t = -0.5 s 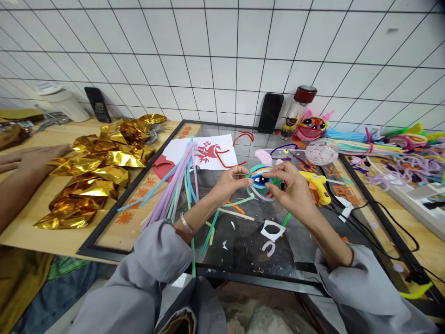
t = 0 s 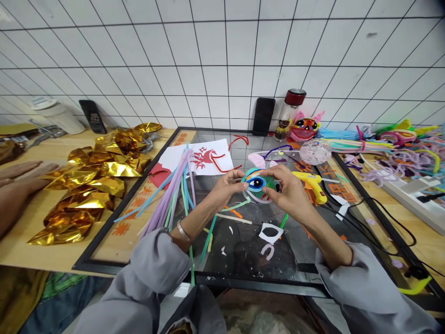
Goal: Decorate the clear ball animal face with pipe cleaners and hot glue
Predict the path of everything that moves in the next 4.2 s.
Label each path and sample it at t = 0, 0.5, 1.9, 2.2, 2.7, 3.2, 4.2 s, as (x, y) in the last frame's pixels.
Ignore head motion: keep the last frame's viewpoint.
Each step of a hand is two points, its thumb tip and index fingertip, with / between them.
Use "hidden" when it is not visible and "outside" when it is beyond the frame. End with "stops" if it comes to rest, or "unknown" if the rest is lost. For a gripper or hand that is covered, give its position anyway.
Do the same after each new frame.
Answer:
left hand: (251, 186)/(244, 177) (251, 187)/(244, 183) (252, 190)/(252, 188) (251, 189)/(255, 189) (249, 189)/(255, 187) (249, 188)/(253, 186) (248, 188)/(250, 185)
right hand: (263, 187)/(258, 177) (264, 184)/(261, 184) (269, 186)/(266, 183) stops

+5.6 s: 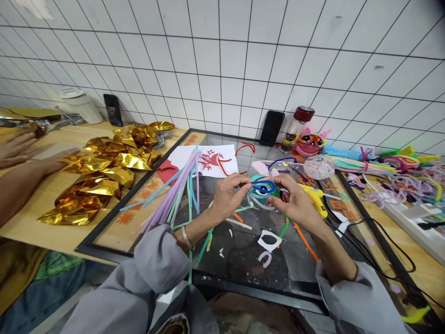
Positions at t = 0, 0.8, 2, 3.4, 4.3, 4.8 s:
blue pipe cleaner loop: (263, 187) (256, 201) (256, 208) (248, 195) (254, 202) (254, 203)
ball animal face with teal pipe cleaners: (263, 190) (268, 183) stops
red-handled scissors: hidden (295, 199) (282, 198) (282, 202) (274, 217) (271, 220)
left hand: (252, 184)/(254, 186) (251, 193)/(251, 194) (262, 200)/(255, 202) (253, 188)/(251, 191) (261, 196)/(256, 202) (261, 197)/(254, 205)
right hand: (267, 196)/(264, 183) (260, 199)/(258, 207) (286, 202)/(285, 198) (274, 215)/(271, 193) (262, 214)/(259, 206) (259, 217)/(259, 203)

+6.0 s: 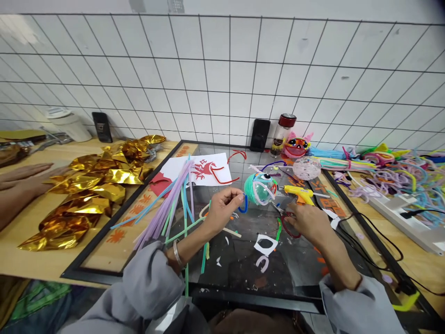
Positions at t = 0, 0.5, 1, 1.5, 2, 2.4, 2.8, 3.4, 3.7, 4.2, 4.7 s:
blue pipe cleaner loop: (244, 204) (245, 198) (244, 196) (244, 193) (244, 190) (246, 192) (249, 195) (246, 187) (246, 188) (248, 192) (248, 193)
ball animal face with teal pipe cleaners: (260, 188) (260, 188) (260, 188) (260, 188) (260, 188) (260, 188) (260, 188) (261, 189) (255, 193) (251, 195) (250, 195)
left hand: (246, 195)/(243, 200) (244, 192)/(243, 197) (247, 194)/(246, 197) (246, 195)/(245, 199) (239, 185)/(236, 192) (242, 190)/(238, 196) (247, 195)/(241, 200) (242, 191)/(237, 194) (240, 191)/(236, 193) (243, 194)/(238, 197) (241, 195)/(238, 198)
right hand: (289, 214)/(290, 211) (247, 198)/(243, 196) (250, 196)/(243, 198) (250, 197)/(243, 199) (249, 195)/(251, 188) (251, 197)/(249, 192) (255, 196)/(254, 194) (265, 185)/(277, 165) (255, 196)/(267, 169) (250, 202)/(254, 177) (251, 201)/(250, 188)

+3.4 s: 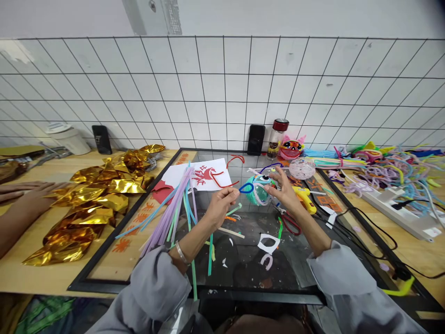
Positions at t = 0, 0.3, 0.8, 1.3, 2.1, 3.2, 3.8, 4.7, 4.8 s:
blue pipe cleaner loop: (246, 188) (246, 190) (248, 193) (248, 194) (248, 196) (251, 198) (253, 201) stops
ball animal face with teal pipe cleaners: (260, 190) (255, 194) (251, 196) stops
left hand: (242, 193)/(238, 196) (241, 193)/(237, 196) (243, 195)/(238, 199) (242, 196)/(239, 200) (243, 199)/(238, 205) (243, 202)/(240, 208) (245, 204)/(245, 209) stops
right hand: (263, 186)/(273, 167) (254, 197)/(264, 171) (251, 203)/(252, 179) (251, 202)/(249, 189) (254, 198)/(250, 191) (258, 199)/(254, 193) (259, 198)/(257, 194) (259, 199)/(256, 197) (259, 199)/(255, 197)

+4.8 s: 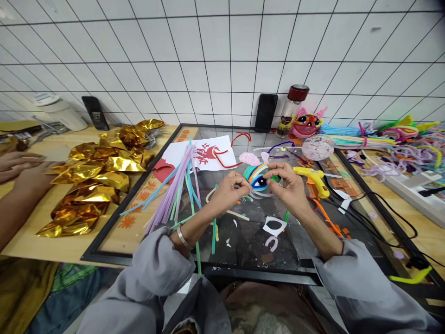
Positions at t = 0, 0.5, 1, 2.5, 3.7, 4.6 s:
ball animal face with teal pipe cleaners: (259, 181) (259, 180) (259, 179) (266, 168) stops
yellow hot glue gun: (314, 180) (314, 180) (314, 180) (314, 180) hidden (304, 167)
left hand: (250, 189)/(249, 194) (250, 188)/(249, 194) (252, 186)/(251, 191) (260, 187)/(260, 186) (260, 185)/(255, 183) (253, 182)/(252, 186)
right hand: (268, 181)/(263, 179) (267, 181)/(262, 178) (268, 184)/(263, 175) (253, 190)/(256, 192) unknown

